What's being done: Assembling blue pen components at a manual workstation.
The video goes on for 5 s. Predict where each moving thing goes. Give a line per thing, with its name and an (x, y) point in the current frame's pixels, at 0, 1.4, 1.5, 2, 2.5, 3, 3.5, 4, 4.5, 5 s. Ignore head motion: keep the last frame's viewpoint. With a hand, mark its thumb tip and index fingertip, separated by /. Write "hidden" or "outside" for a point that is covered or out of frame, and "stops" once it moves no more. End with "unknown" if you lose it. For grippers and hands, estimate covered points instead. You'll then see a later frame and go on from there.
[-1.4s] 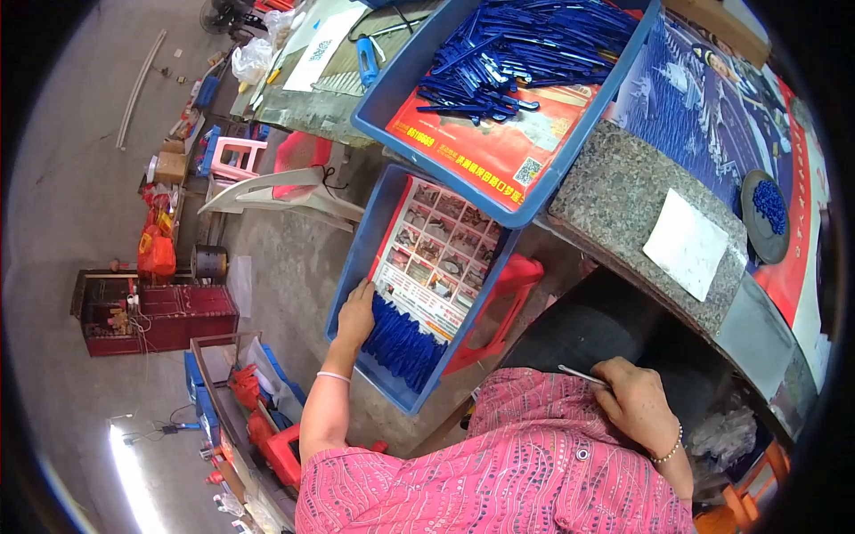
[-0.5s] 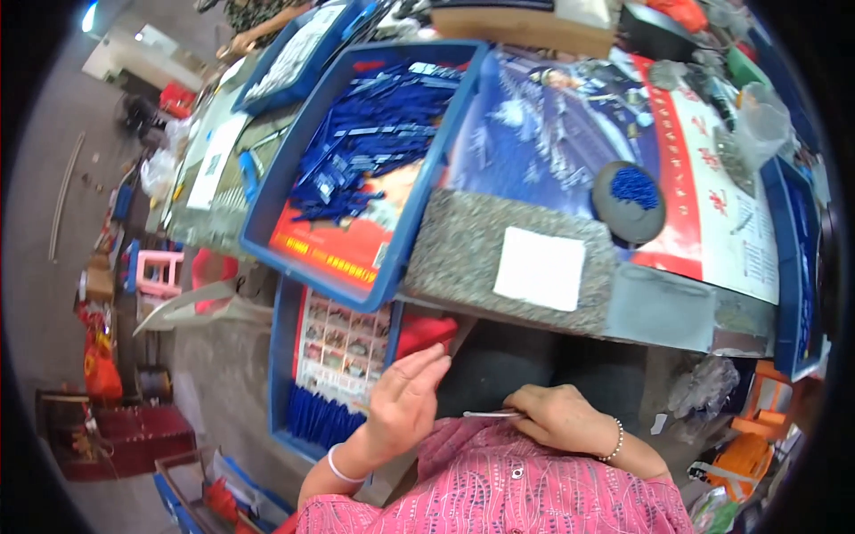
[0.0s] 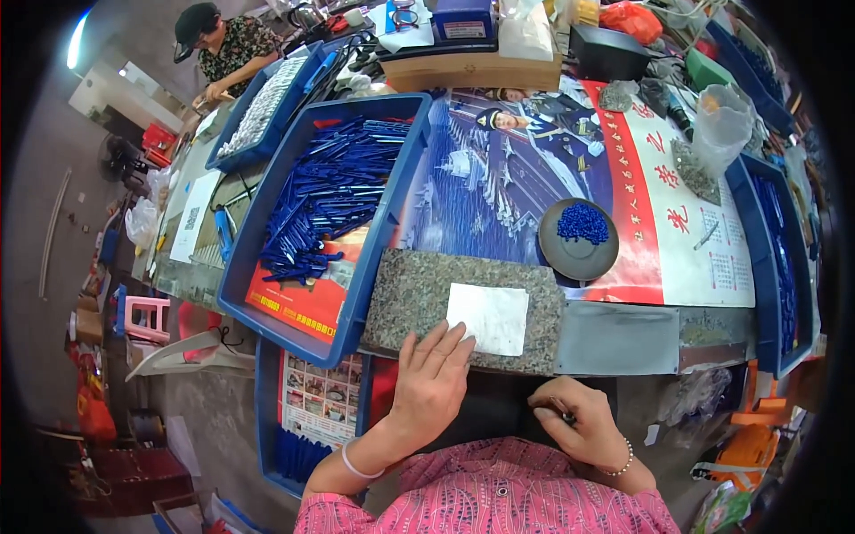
thin metal hand tool: (566, 417) (562, 365) (564, 364) (569, 362) (568, 361) (569, 362) (574, 363) hidden hidden hidden
right hand: (544, 413)/(539, 401) (535, 366)/(528, 370) (536, 366)/(529, 371) (538, 366)/(532, 370) (539, 365)/(532, 370) (538, 366)/(532, 371) (542, 367)/(535, 370) (547, 363)/(543, 359) (503, 347)/(505, 335) (571, 415)/(579, 379)

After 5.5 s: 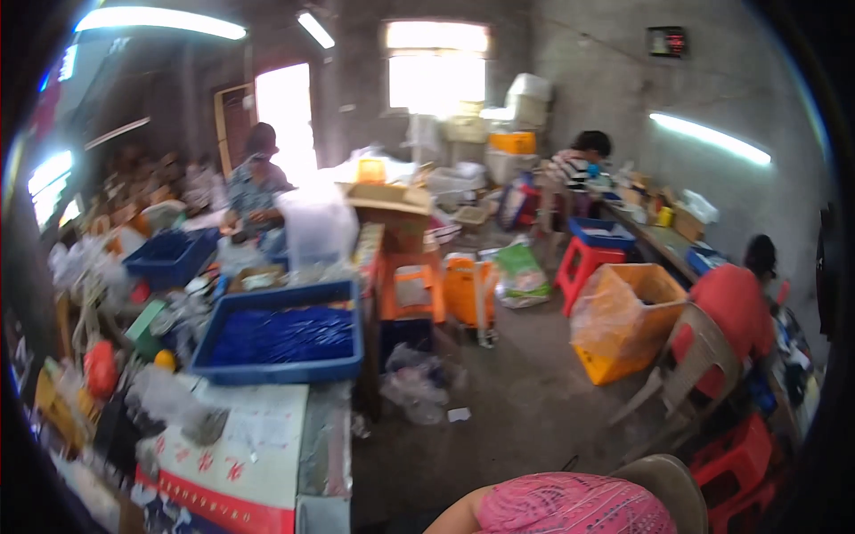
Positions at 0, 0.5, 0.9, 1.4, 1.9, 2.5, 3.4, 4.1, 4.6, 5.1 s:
right hand: outside/(414, 533) outside outside outside outside outside outside outside stops

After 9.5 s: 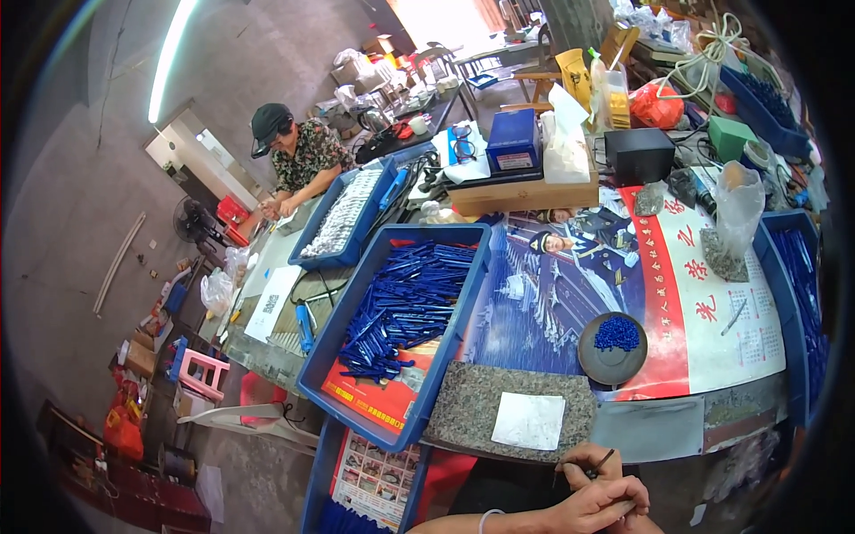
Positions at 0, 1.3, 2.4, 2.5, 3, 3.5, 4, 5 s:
thin metal hand tool: (601, 463) (626, 440) (606, 460) (609, 457) (660, 382) (605, 323) (600, 326) (662, 422)
blue pen barrel: hidden hidden (568, 488) (569, 487) (537, 484) (516, 487) (521, 483) (557, 476)
left hand: (634, 508)/(648, 507) (356, 335)/(356, 325) (541, 511)/(555, 500) (544, 511)/(558, 500) (526, 504)/(544, 496) (506, 507)/(521, 500) (510, 503)/(525, 495) (547, 492)/(561, 488)
right hand: (565, 468)/(567, 467) (586, 449)/(585, 451) (570, 485)/(569, 476) (571, 484)/(571, 478) (633, 402)/(634, 399) (620, 348)/(628, 345) (623, 346)/(626, 341) (633, 452)/(632, 444)

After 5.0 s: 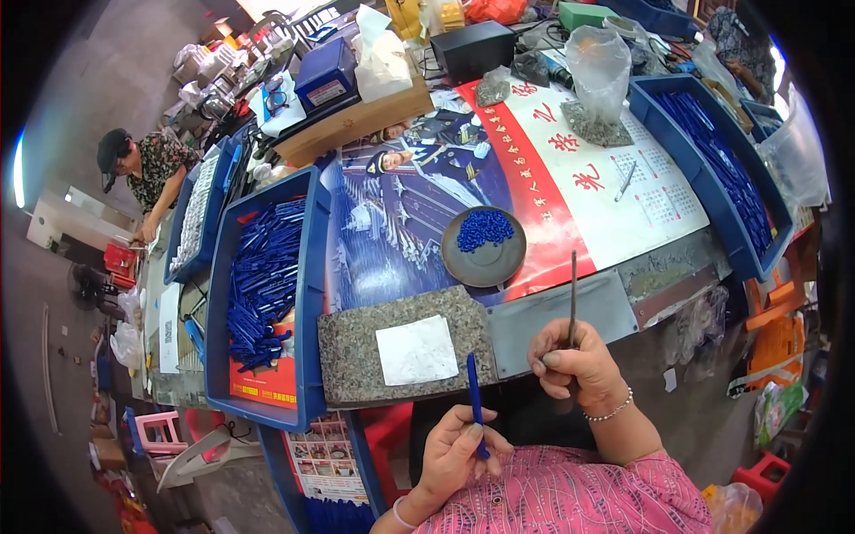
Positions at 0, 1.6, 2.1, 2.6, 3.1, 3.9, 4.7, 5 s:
thin metal hand tool: (573, 314) (549, 344) (544, 341) (545, 339) (552, 348) (518, 407) (506, 426) (515, 406)
blue pen barrel: (477, 405) (488, 405) (485, 401) (482, 397) (479, 393) (487, 376) (500, 382) (496, 385)
tiny blue pen end plug: hidden (542, 379) (538, 377) (536, 377) (511, 393) hidden hidden hidden
right hand: (549, 357)/(545, 348) (552, 378)/(540, 370) (546, 371)/(539, 370) (547, 373)/(537, 370) (520, 394)/(518, 385) (495, 417)/(495, 401) (496, 424)/(499, 416) (497, 423)/(500, 409)

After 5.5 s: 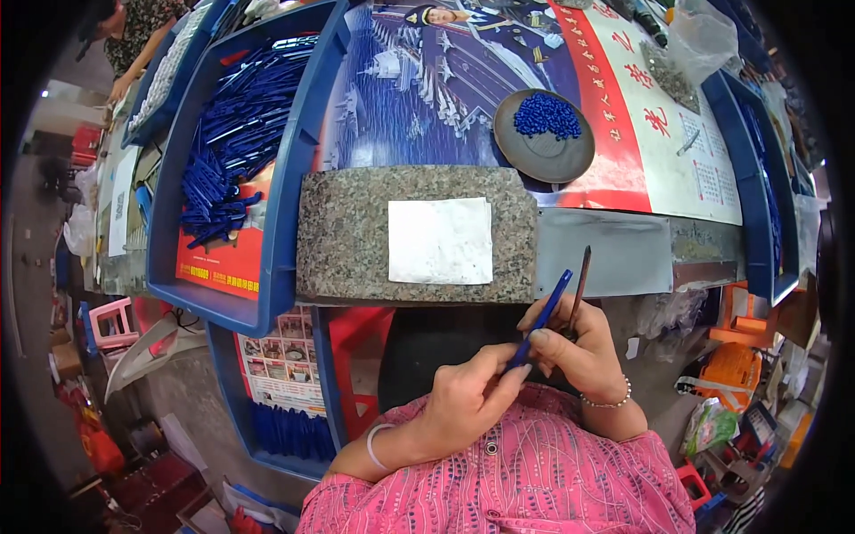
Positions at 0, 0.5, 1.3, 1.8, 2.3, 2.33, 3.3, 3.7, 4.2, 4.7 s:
thin metal hand tool: (578, 296) (585, 296) (600, 294) (602, 440) (612, 299) (620, 299) (550, 303) (552, 309) (545, 299) (527, 304)
blue pen barrel: (540, 322) (541, 319) (459, 252) (467, 248) (470, 260) (473, 261) (522, 317) (532, 324) (521, 331) (507, 330)
left hand: (514, 372)/(516, 348) (506, 361)/(506, 347) (455, 317)/(474, 307) (463, 317)/(480, 330) (459, 326)/(475, 338) (459, 329)/(475, 341) (490, 369)/(489, 347) (496, 374)/(498, 356) (482, 373)/(502, 368) (482, 353)/(501, 363)
right hand: (534, 333)/(529, 320) (527, 335)/(524, 319) (521, 280)/(504, 273) (452, 339)/(449, 313) (552, 283)/(529, 284) (556, 281)/(533, 285) (512, 352)/(500, 319) (512, 363)/(506, 341) (517, 341)/(512, 332) (505, 359)/(495, 340)

